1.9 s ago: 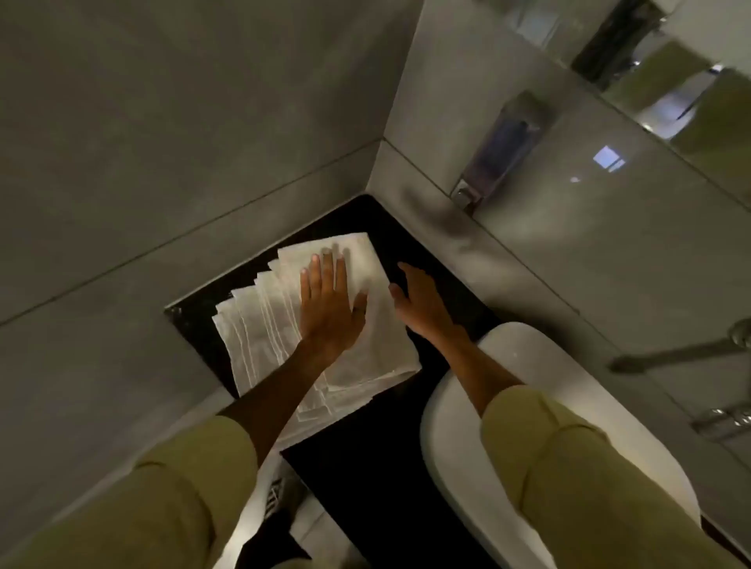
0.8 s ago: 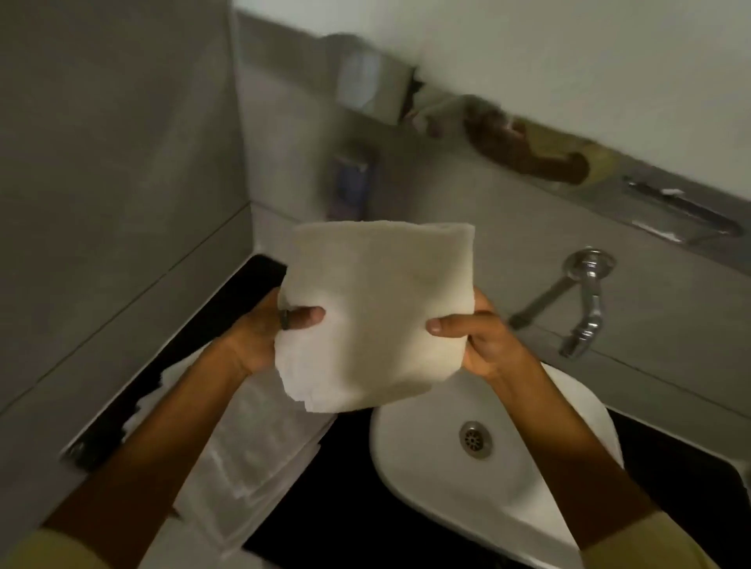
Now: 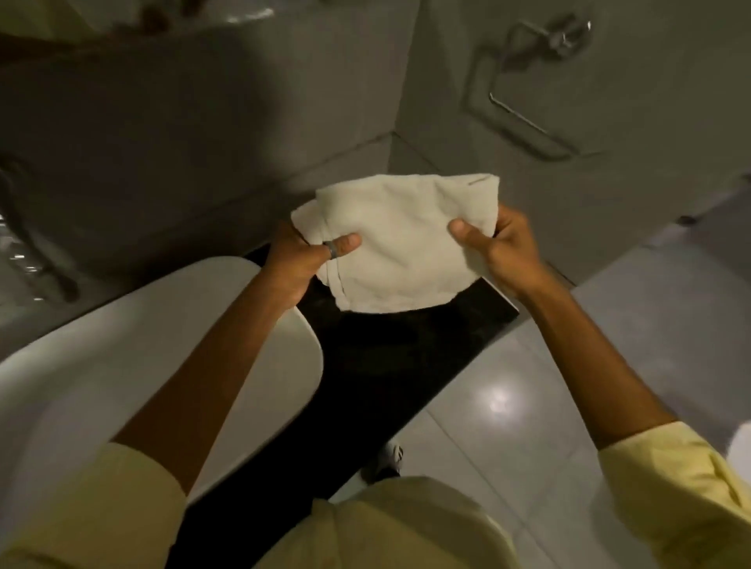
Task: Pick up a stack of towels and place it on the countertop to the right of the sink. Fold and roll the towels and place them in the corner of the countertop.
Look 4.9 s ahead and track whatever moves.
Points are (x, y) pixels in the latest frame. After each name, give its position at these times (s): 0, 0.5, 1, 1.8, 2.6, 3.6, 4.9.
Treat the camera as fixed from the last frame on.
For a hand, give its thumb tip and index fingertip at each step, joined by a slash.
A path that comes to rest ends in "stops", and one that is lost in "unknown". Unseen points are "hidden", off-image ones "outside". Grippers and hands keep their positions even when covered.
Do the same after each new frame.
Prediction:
white hand towel: (401, 241) (413, 310) (417, 305) (421, 314) (421, 323) (421, 334) (418, 370)
left hand: (362, 241)/(341, 210) (420, 309)/(391, 282) (421, 320)/(410, 294) (388, 272)/(394, 265) (393, 278)/(395, 273) (396, 333)/(396, 306) (395, 357)/(404, 322)
right hand: (452, 224)/(450, 205) (453, 278)/(461, 269) (423, 283)/(419, 262) (452, 274)/(445, 271) (450, 291)/(444, 279) (441, 351)/(441, 312) (435, 359)/(434, 331)

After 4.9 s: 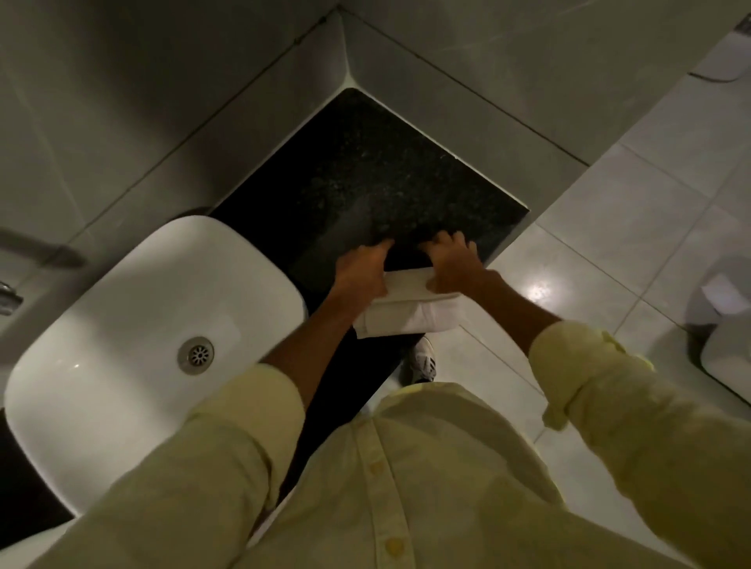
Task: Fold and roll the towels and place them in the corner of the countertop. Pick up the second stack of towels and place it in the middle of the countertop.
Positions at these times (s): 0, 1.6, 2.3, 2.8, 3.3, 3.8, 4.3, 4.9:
white hand towel: (406, 298) (348, 238) (283, 183) (292, 190) stops
white hand towel: hidden hidden hidden outside outside outside outside (404, 227)
left hand: (383, 287)/(388, 247) (315, 198)/(319, 187) (281, 191)/(248, 154) (109, 421)/(32, 439) outside outside (63, 502)/(94, 435) (377, 241)/(365, 219)
right hand: (428, 281)/(425, 250) (355, 252)/(349, 207) (288, 209)/(292, 170) (120, 372)/(83, 329) outside/(0, 546) outside (93, 359)/(67, 378) (435, 231)/(442, 196)

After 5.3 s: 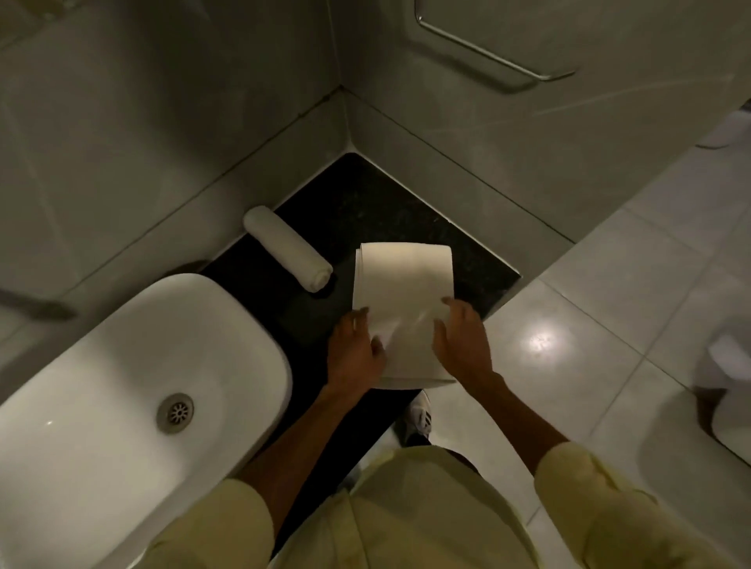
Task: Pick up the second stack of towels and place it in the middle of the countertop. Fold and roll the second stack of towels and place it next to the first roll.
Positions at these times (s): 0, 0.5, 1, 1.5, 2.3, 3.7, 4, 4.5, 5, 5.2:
white hand towel: (404, 312) (405, 305) (404, 308) (405, 315) (409, 325) (411, 345) (409, 356) (415, 374) (417, 368) (416, 335)
left hand: (378, 343)/(363, 311) (409, 326)/(392, 289) (385, 282)/(390, 254) (373, 259)/(379, 254) (375, 278)/(383, 271) (384, 329)/(394, 285) (388, 359)/(397, 310) (390, 373)/(402, 354) (386, 380)/(395, 349) (382, 339)/(401, 312)
right hand: (436, 321)/(442, 303) (407, 310)/(406, 279) (419, 255)/(414, 235) (440, 263)/(437, 256) (438, 284)/(436, 272) (435, 320)/(429, 291) (439, 355)/(433, 327) (448, 374)/(436, 354) (437, 381)/(421, 341) (428, 354)/(416, 315)

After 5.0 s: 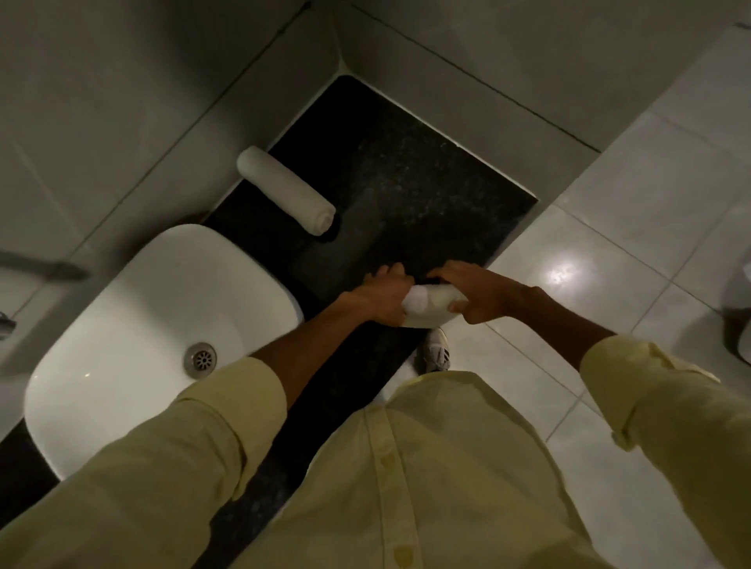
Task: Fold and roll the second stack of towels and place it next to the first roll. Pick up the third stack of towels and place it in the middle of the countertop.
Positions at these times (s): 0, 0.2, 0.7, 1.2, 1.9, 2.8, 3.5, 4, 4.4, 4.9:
white hand towel: (429, 304) (427, 273) (367, 191) (291, 159) (301, 164) stops
white hand towel: hidden hidden hidden hidden outside outside outside (393, 230) (425, 237) (426, 237)
left hand: (398, 318)/(406, 288) (392, 278)/(409, 249) (362, 192)/(341, 141) (288, 184)/(255, 179) (183, 279)/(132, 270) outside outside/(91, 436) (378, 259)/(357, 213) (406, 268)/(369, 243) (410, 206)/(412, 157)
right hand: (450, 316)/(432, 277) (439, 290)/(425, 251) (381, 213)/(364, 172) (290, 174)/(285, 140) (189, 256)/(167, 211) outside (82, 402)/(80, 337) (430, 202)/(432, 179) (462, 241)/(477, 214) (431, 200)/(433, 158)

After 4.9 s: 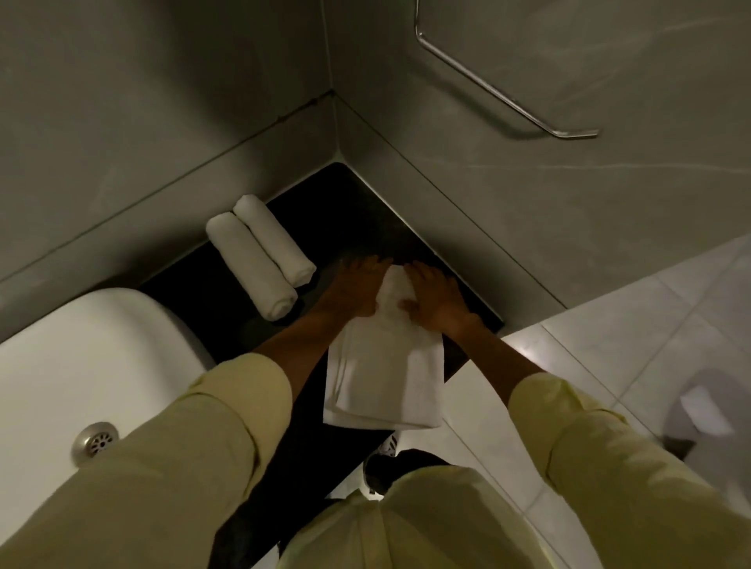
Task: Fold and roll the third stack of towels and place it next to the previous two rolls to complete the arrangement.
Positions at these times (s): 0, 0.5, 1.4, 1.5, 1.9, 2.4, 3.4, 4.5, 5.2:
white hand towel: (250, 266) (250, 266) (250, 266) (250, 266) (250, 266) (250, 266) (250, 266) (250, 266) (248, 251)
white hand towel: (387, 350) (389, 358) (389, 366) (391, 370) (389, 378) (388, 390) (387, 355) (347, 262) (285, 203)
left hand: (378, 306)/(389, 258) (375, 299)/(386, 277) (374, 317)/(382, 304) (371, 321)/(380, 313) (366, 337)/(380, 320) (351, 379)/(369, 360) (361, 348)/(374, 323) (328, 260)/(314, 217) (265, 254)/(228, 242)
right hand: (400, 304)/(409, 262) (423, 297)/(417, 285) (421, 327)/(420, 309) (422, 332)/(425, 317) (426, 354)/(419, 331) (423, 393)/(420, 355) (419, 364)/(412, 332) (368, 292)/(364, 256) (294, 246)/(293, 209)

